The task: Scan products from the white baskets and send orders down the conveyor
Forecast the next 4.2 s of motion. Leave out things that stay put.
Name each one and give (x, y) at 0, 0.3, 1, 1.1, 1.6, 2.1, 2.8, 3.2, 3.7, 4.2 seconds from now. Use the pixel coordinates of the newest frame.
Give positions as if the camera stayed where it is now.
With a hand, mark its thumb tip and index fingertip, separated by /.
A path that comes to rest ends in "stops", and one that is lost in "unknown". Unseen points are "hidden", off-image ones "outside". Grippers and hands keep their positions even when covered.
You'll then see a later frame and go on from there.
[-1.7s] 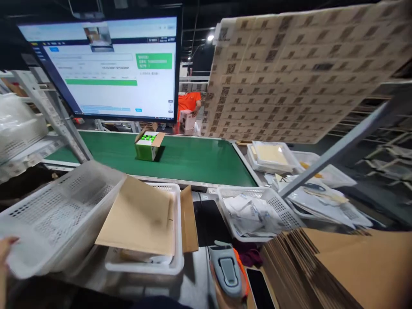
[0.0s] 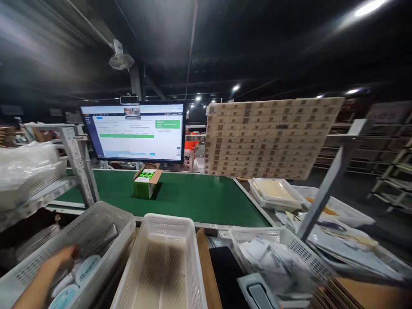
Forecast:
gray handheld barcode scanner: hidden (237, 272) (196, 275) (199, 276) (185, 276) (209, 298) (177, 283) (205, 288) (192, 284) (162, 273)
small labeled plastic packet: hidden hidden hidden (75, 254) (155, 250) (163, 265) stops
round blue and white tub: hidden hidden hidden hidden (91, 262) (89, 263) (152, 254) (172, 289) stops
round blue and white tub: (88, 270) (88, 270) (88, 270) (88, 270) (88, 270) (88, 270) (88, 270) (82, 259) (78, 250) (154, 245)

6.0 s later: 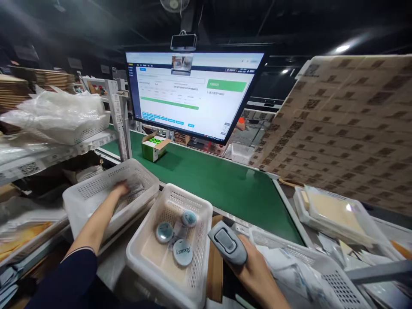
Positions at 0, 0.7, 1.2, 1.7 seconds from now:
gray handheld barcode scanner: (227, 243) (181, 240) (196, 251) (203, 244)
clear flat plastic packet: (132, 186) (176, 207) (181, 239) (181, 239)
left hand: (134, 183)/(130, 184) (169, 208)/(169, 200) (133, 185)/(127, 187) unknown
right hand: (227, 252)/(227, 249) (191, 254)/(183, 235) (207, 264)/(195, 248) (210, 254)/(201, 241)

